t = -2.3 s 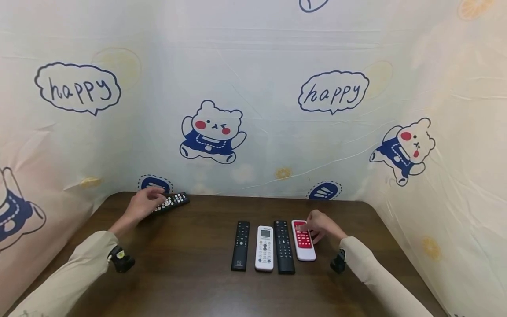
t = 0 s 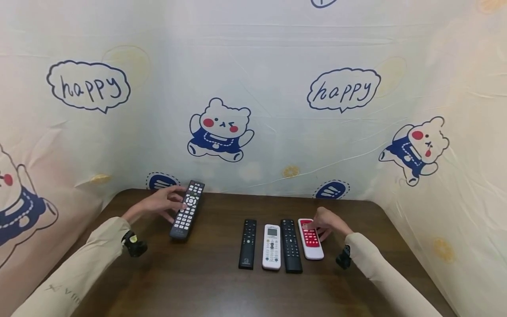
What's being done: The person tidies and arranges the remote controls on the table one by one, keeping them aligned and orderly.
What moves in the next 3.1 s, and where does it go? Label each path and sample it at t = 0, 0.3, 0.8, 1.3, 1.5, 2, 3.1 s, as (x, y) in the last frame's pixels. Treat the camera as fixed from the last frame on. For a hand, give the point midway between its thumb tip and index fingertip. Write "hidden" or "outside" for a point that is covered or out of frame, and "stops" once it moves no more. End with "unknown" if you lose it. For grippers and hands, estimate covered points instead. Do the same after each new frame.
large black remote with white buttons: (187, 210) (193, 209) (201, 216) (211, 225) (213, 227) (218, 234) (225, 239)
left hand: (179, 198) (183, 196) (192, 204) (201, 211) (203, 214) (208, 220) (213, 227)

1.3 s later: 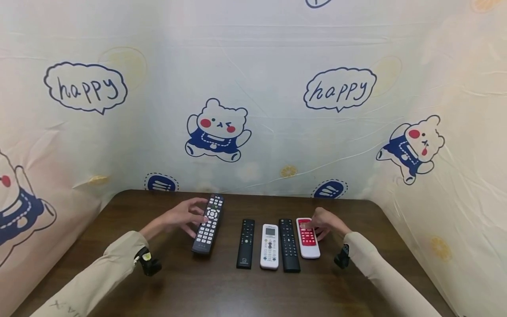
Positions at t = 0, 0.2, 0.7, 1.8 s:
large black remote with white buttons: (208, 225) (210, 227) (215, 233) (222, 238)
left hand: (199, 211) (201, 214) (206, 220) (211, 227)

